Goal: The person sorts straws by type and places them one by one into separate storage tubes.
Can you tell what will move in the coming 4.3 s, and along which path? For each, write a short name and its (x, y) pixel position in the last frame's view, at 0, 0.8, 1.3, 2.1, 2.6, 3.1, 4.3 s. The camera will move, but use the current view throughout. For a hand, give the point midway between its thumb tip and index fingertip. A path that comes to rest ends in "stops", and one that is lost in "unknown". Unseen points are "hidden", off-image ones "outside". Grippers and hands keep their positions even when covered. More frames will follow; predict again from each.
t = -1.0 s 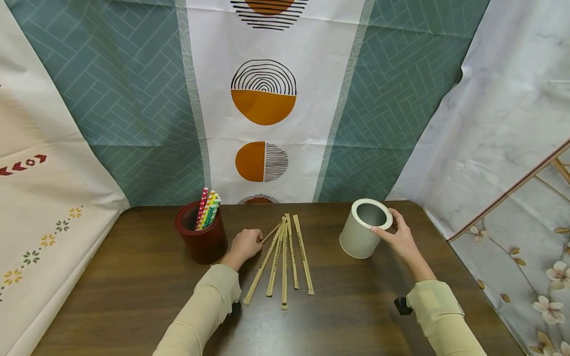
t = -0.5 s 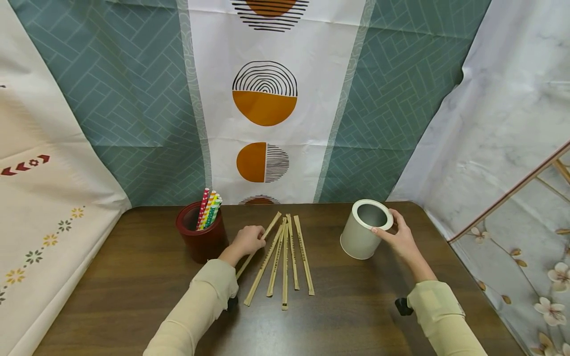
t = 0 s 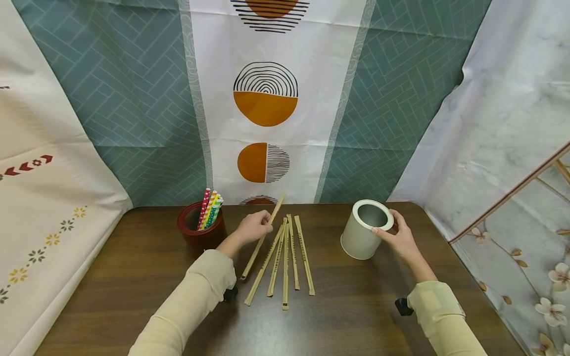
kraft paper-wrapped straw: (264, 237) (278, 219) (289, 201) (315, 180) (332, 190) (345, 197) (356, 205)
left hand: (268, 226) (280, 212) (287, 194) (310, 174) (328, 185) (340, 193) (296, 213)

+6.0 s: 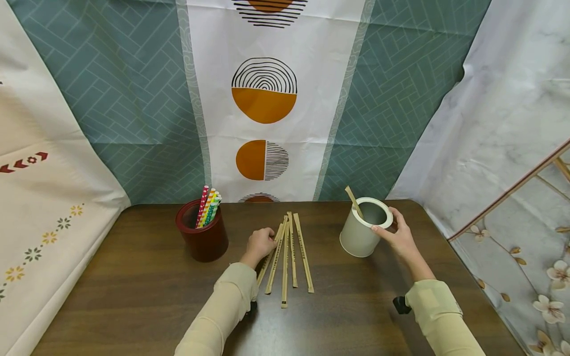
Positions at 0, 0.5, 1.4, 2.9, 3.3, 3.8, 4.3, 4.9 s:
kraft paper-wrapped straw: (266, 260) (266, 260) (276, 237) (315, 190) (329, 185) (341, 189) (347, 195) (353, 203)
left hand: (273, 239) (273, 238) (280, 212) (301, 171) (314, 169) (327, 177) (339, 190) (332, 199)

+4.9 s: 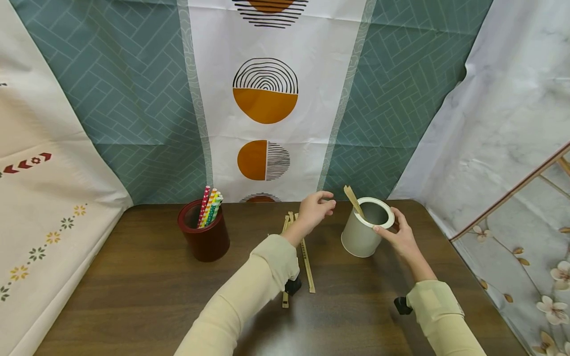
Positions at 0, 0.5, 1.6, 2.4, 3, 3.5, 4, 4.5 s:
kraft paper-wrapped straw: (273, 273) (273, 273) (278, 255) (278, 260) (277, 253) (283, 237) (290, 219) (297, 199)
left hand: (333, 200) (304, 206) (284, 232) (282, 238) (282, 229) (286, 213) (289, 195) (289, 176)

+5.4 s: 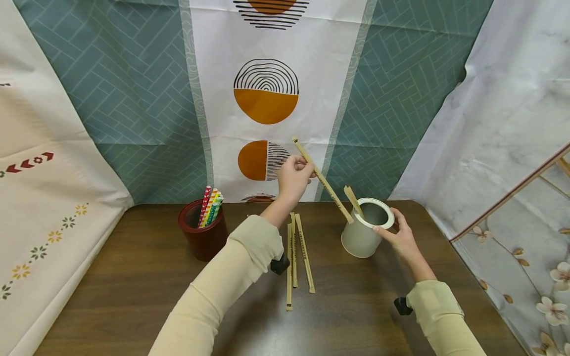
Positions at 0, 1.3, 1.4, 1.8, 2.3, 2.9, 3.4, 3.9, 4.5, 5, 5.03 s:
kraft paper-wrapped straw: (322, 180) (350, 196) (352, 198) (356, 203) (356, 203) (356, 203) (356, 203) hidden hidden hidden hidden
left hand: (308, 164) (344, 192) (345, 194) (343, 203) (317, 207) (295, 222) (290, 232) (290, 240) (287, 242) stops

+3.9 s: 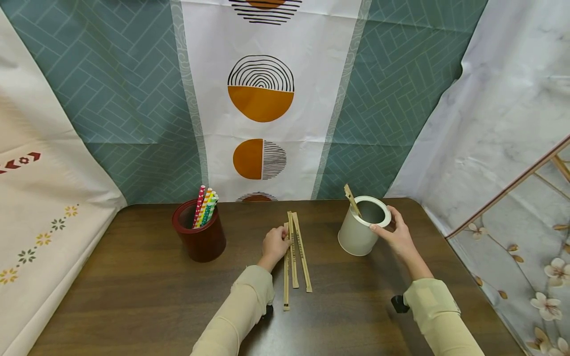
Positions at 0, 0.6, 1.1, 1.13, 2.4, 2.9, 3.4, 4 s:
kraft paper-wrapped straw: (286, 266) (282, 265) (281, 269) (281, 269) (288, 240) (301, 221) (313, 199) (325, 187)
left hand: (287, 240) (284, 242) (282, 242) (282, 242) (286, 209) (292, 193) (295, 176) (304, 169)

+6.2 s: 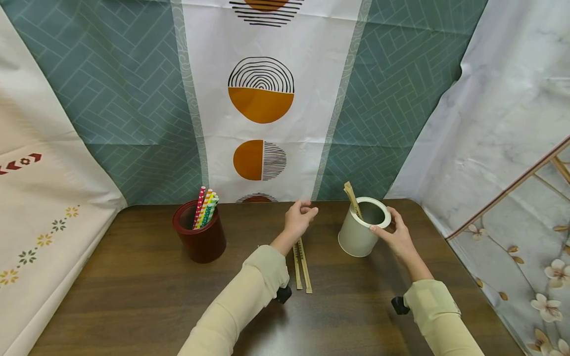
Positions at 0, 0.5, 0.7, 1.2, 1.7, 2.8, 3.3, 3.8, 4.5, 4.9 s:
kraft paper-wrapped straw: (296, 254) (296, 254) (296, 254) (295, 251) (293, 258) (289, 264) (291, 259) (303, 239) (319, 200) (328, 185)
left hand: (312, 206) (302, 223) (299, 227) (298, 233) (294, 235) (288, 246) (291, 236) (298, 213) (305, 181) (310, 170)

